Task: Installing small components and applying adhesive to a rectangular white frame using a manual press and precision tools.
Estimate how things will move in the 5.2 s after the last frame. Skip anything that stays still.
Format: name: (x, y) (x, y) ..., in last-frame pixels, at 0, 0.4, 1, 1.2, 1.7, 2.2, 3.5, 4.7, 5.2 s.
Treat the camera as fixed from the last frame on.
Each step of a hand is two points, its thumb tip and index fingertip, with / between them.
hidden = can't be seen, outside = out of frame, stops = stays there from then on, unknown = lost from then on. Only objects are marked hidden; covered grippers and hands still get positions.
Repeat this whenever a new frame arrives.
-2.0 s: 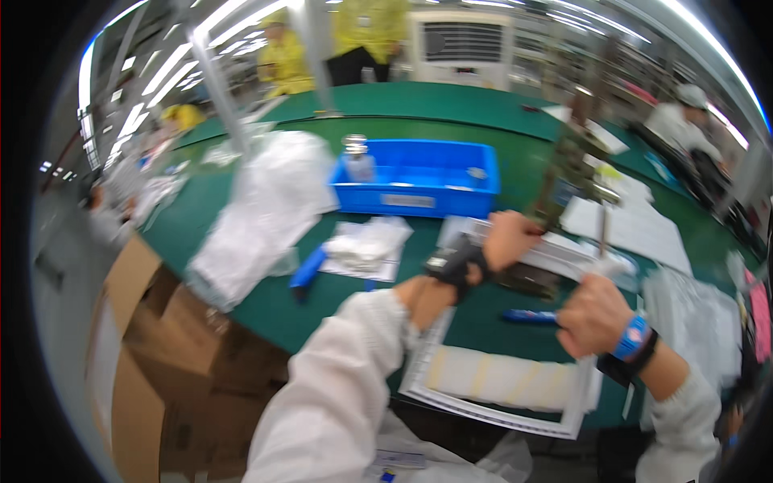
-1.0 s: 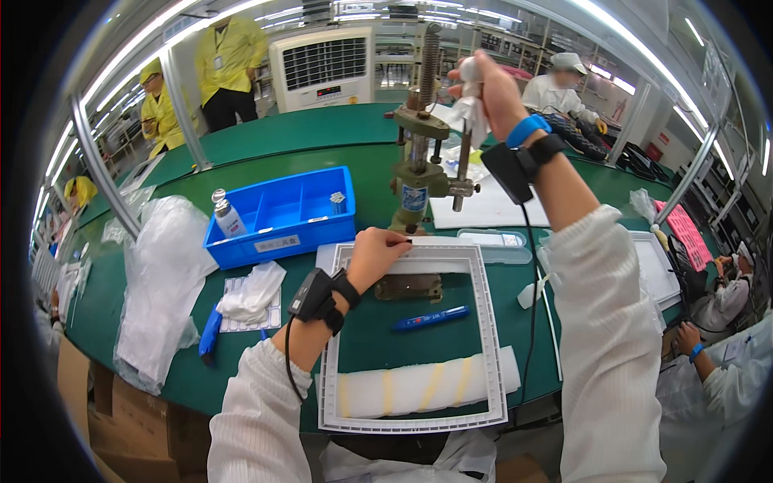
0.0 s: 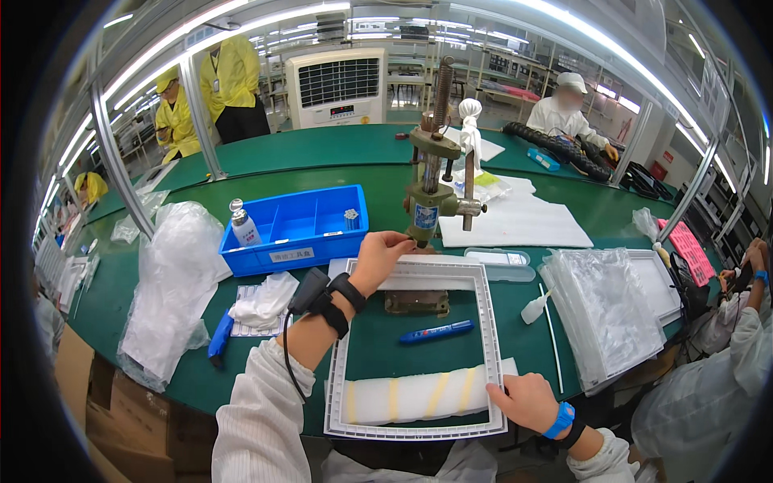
white rectangular plastic frame: (414, 344) (425, 346) (421, 346) (420, 348) (419, 346) (428, 355) (421, 371) (414, 339) (415, 339)
small black strip-shaped piece: (413, 242) (369, 263) (350, 375) (357, 393) (355, 402) hidden (317, 265) (326, 271) (329, 271)
left hand: (412, 245)/(410, 243) (358, 260)/(370, 264) (343, 374)/(336, 369) (346, 392)/(342, 388) (343, 399)/(337, 399) (366, 400)/(369, 410) (306, 268)/(312, 264) (320, 275)/(326, 275) (322, 275)/(330, 273)
right hand: (490, 388)/(507, 398) (505, 383)/(520, 392) (506, 381)/(517, 390) (506, 380)/(514, 388) (507, 380)/(516, 387) (523, 372)/(526, 379) (504, 324)/(521, 325) (525, 349)/(521, 334) (510, 353)/(512, 328)

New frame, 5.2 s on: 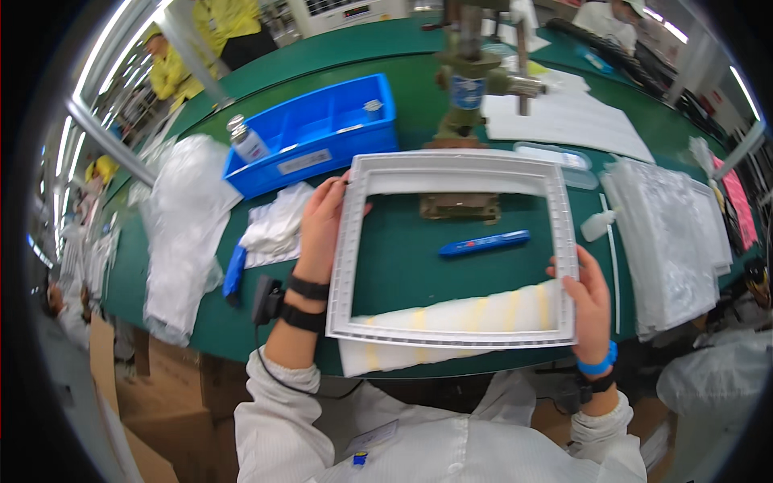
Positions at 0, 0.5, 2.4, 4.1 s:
press lever with white cloth-wrapped handle: (522, 24) (522, 24) (519, 10) (555, 47)
small black strip-shaped piece: (347, 176) (347, 184) (458, 148) (453, 150)
left hand: (338, 182)/(348, 179) (336, 183)/(345, 180) (464, 152)/(461, 152) (455, 158)/(448, 150)
right hand: (567, 278)/(570, 245) (572, 265)/(569, 235) outside (573, 6)/outside

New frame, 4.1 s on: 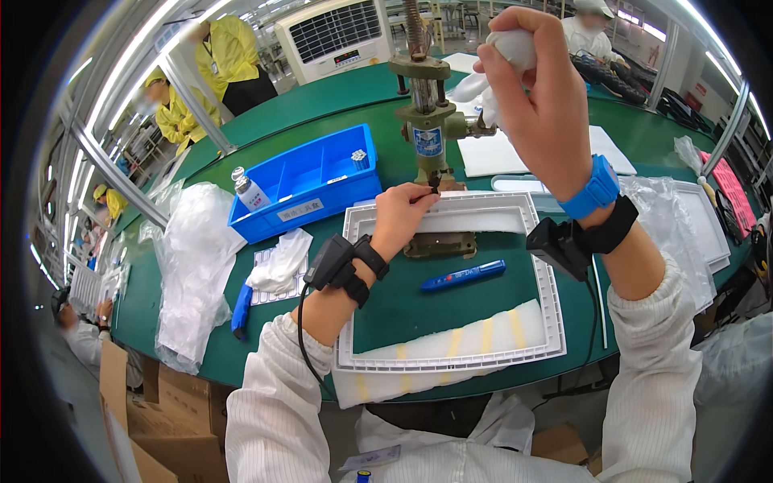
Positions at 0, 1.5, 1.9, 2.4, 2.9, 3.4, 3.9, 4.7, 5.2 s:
press lever with white cloth-wrapped handle: (493, 87) (494, 82) (492, 82) (490, 91) (488, 86) (497, 118) (492, 111) (498, 122) (502, 167)
right hand: (495, 46)/(508, 25) (488, 31)/(500, 10) (488, 34)/(500, 10) (494, 49)/(505, 27) (493, 40)/(501, 16) (496, 102)/(508, 70) (497, 93)/(503, 60) (499, 112)/(508, 82) (496, 215)/(507, 208)

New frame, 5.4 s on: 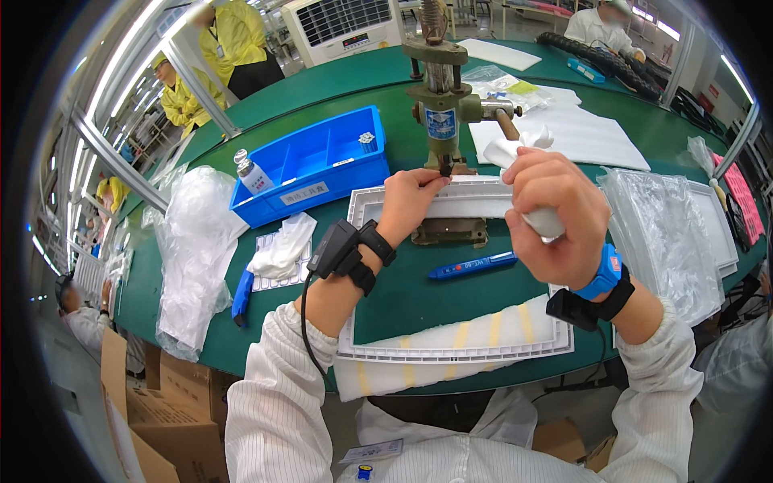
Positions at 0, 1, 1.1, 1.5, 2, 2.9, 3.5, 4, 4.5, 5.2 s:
white rectangular plastic frame: (455, 269) (453, 267) (442, 272) (443, 273) (446, 269) (444, 271) (440, 272) (440, 272) (452, 269) (458, 272)
press lever with white cloth-wrapped handle: (522, 152) (517, 170) (511, 171) (522, 184) (521, 178) (528, 178) (523, 182) (520, 186) (553, 68) (496, 41)
left hand: (444, 180)/(440, 176) (447, 180)/(442, 176) (443, 182)/(437, 179) (459, 185)/(453, 181) (460, 183)/(455, 181) (463, 182)/(455, 177) (460, 182)/(453, 177) (458, 180)/(451, 174) (464, 177)/(463, 173) (421, 170)/(418, 169)
right hand: (513, 207)/(523, 201) (517, 238)/(518, 231) (512, 242)/(516, 232) (525, 257)/(522, 248) (525, 261)/(525, 255) (531, 261)/(532, 253) (522, 267)/(527, 258) (514, 262)/(519, 255) (566, 42)/(551, 10) (571, 284)/(578, 270)

